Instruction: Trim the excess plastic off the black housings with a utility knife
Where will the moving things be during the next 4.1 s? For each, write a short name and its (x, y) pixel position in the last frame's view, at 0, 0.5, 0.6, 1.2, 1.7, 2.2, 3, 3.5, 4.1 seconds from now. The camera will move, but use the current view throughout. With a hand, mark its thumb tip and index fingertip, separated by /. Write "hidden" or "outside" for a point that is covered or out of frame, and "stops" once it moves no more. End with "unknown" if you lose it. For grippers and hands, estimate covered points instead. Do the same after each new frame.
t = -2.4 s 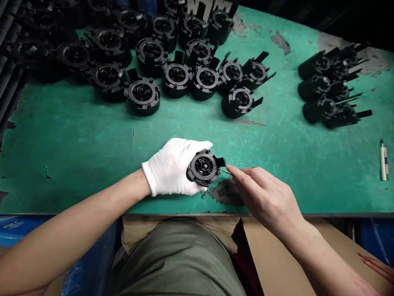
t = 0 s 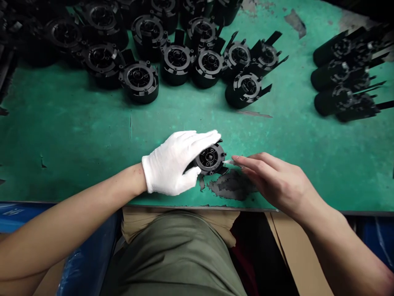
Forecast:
black plastic housing: (209, 158) (210, 159) (210, 158) (211, 159) (211, 159) (212, 159) (212, 158) (202, 157) (209, 148)
slim metal utility knife: (233, 162) (230, 164) (230, 165) (229, 169) (229, 168) (227, 168) (234, 161) (251, 174) (251, 134)
left hand: (198, 169)/(222, 138) (207, 183)/(223, 140) (207, 182)/(224, 140) (208, 180)/(225, 139) (209, 179)/(226, 140) (210, 179)/(228, 140) (209, 180)/(221, 141) (207, 180)/(191, 166) (208, 168)/(204, 137)

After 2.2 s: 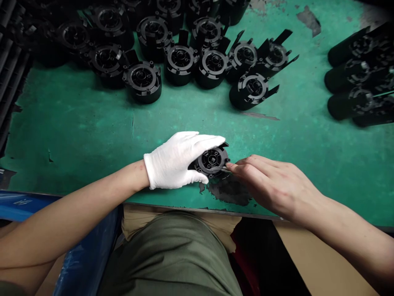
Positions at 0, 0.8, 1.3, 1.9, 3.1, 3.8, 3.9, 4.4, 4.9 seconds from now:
black plastic housing: (212, 160) (212, 160) (203, 158) (211, 149) (214, 156) stops
slim metal utility knife: (227, 170) (235, 164) (252, 178) (253, 136) (236, 160) stops
left hand: (210, 181)/(229, 142) (208, 182)/(222, 143) (207, 182)/(191, 167) (208, 170)/(206, 138) (217, 181)/(226, 136) stops
right hand: (238, 174)/(236, 176) (250, 170)/(240, 167) (245, 184)/(245, 170) (254, 148)/(245, 127) (256, 165)/(240, 158) (258, 170)/(239, 159) (258, 169)/(239, 160) (251, 168)/(241, 164) (259, 169)/(240, 163)

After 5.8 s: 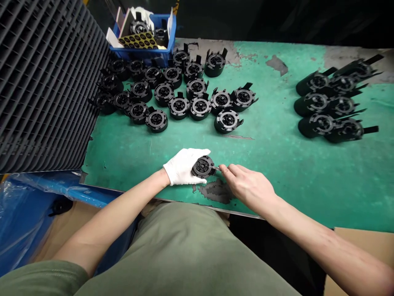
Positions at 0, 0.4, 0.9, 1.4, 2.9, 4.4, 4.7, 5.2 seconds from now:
black plastic housing: (204, 167) (204, 167) (205, 167) (203, 166) (201, 159) (199, 160) (201, 157) (202, 159)
slim metal utility knife: (218, 169) (219, 169) (219, 169) (219, 165) (210, 163) (211, 162) (224, 163) (217, 163)
left hand: (206, 183)/(210, 152) (206, 184)/(210, 153) (206, 184)/(211, 153) (206, 183)/(206, 152) (211, 172)/(202, 161) (204, 174)/(199, 149) (196, 170)/(205, 141) (203, 174)/(208, 143)
right hand: (235, 175)/(224, 169) (237, 176)/(224, 168) (238, 175)/(223, 166) (231, 165)/(223, 161) (222, 171)/(209, 166) (221, 167)/(214, 164) (227, 169)/(220, 161) (219, 166)/(219, 163)

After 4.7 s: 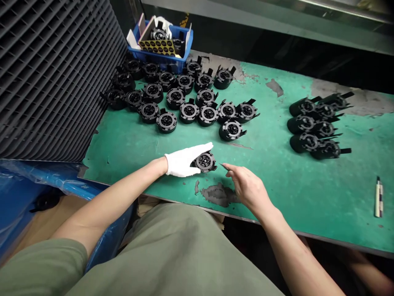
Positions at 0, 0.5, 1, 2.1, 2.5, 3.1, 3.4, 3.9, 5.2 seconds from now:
slim metal utility knife: (227, 168) (219, 168) (218, 167) (219, 172) (218, 169) (217, 168) (230, 168) (230, 167) (219, 173)
left hand: (199, 172)/(210, 147) (204, 177)/(212, 149) (204, 177)/(213, 150) (204, 176)/(213, 150) (204, 176)/(212, 150) (203, 176)/(213, 151) (204, 177)/(212, 151) (205, 178)/(210, 152) (206, 172)/(197, 148)
right hand: (229, 173)/(222, 166) (221, 170)/(220, 168) (226, 168)/(223, 172) (221, 174)/(221, 172) (224, 175)/(222, 174) (226, 171)/(225, 176) (225, 171)/(222, 168) (231, 173)/(224, 171) (216, 178)/(215, 166)

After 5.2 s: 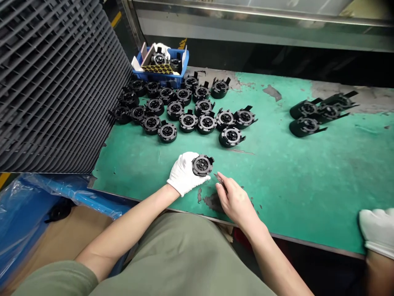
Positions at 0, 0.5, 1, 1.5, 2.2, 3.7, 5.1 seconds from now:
slim metal utility knife: (220, 180) (220, 170) (218, 170) (218, 170) (225, 170) (216, 172) (221, 168)
left hand: (208, 179)/(198, 155) (208, 187)/(208, 161) (208, 186)/(209, 163) (208, 185)/(209, 163) (208, 186)/(199, 165) (209, 185)/(206, 164) (208, 180)/(210, 156)
right hand: (218, 185)/(216, 173) (222, 175)/(220, 170) (223, 177)/(221, 175) (231, 177)/(221, 172) (228, 177)/(221, 168) (228, 176)/(218, 172) (232, 175)/(221, 170)

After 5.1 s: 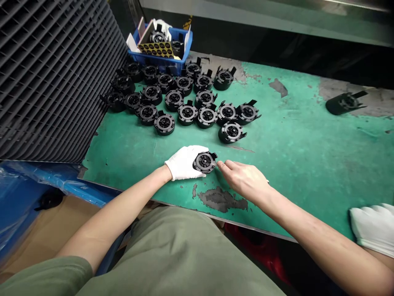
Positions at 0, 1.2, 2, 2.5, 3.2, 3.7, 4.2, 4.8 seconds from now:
black plastic housing: (205, 162) (201, 154) (209, 167) (207, 163) (197, 174) (196, 176) (197, 180) (195, 169)
slim metal utility knife: (219, 165) (236, 171) (259, 180) (259, 180) (259, 180) (259, 180) (259, 180) (229, 172)
left hand: (205, 176)/(208, 151) (212, 176)/(206, 146) (182, 150)/(176, 132) (196, 176)/(187, 138) (207, 199)/(199, 154) (203, 203)/(196, 151) (200, 206)/(200, 156) (200, 185)/(192, 149)
right hand: (230, 172)/(219, 167) (226, 171)/(226, 162) (206, 172)/(206, 154) (205, 169)/(204, 145) (221, 174)/(214, 166) (223, 172)/(215, 163) (221, 171)/(216, 167) (229, 173)/(228, 169)

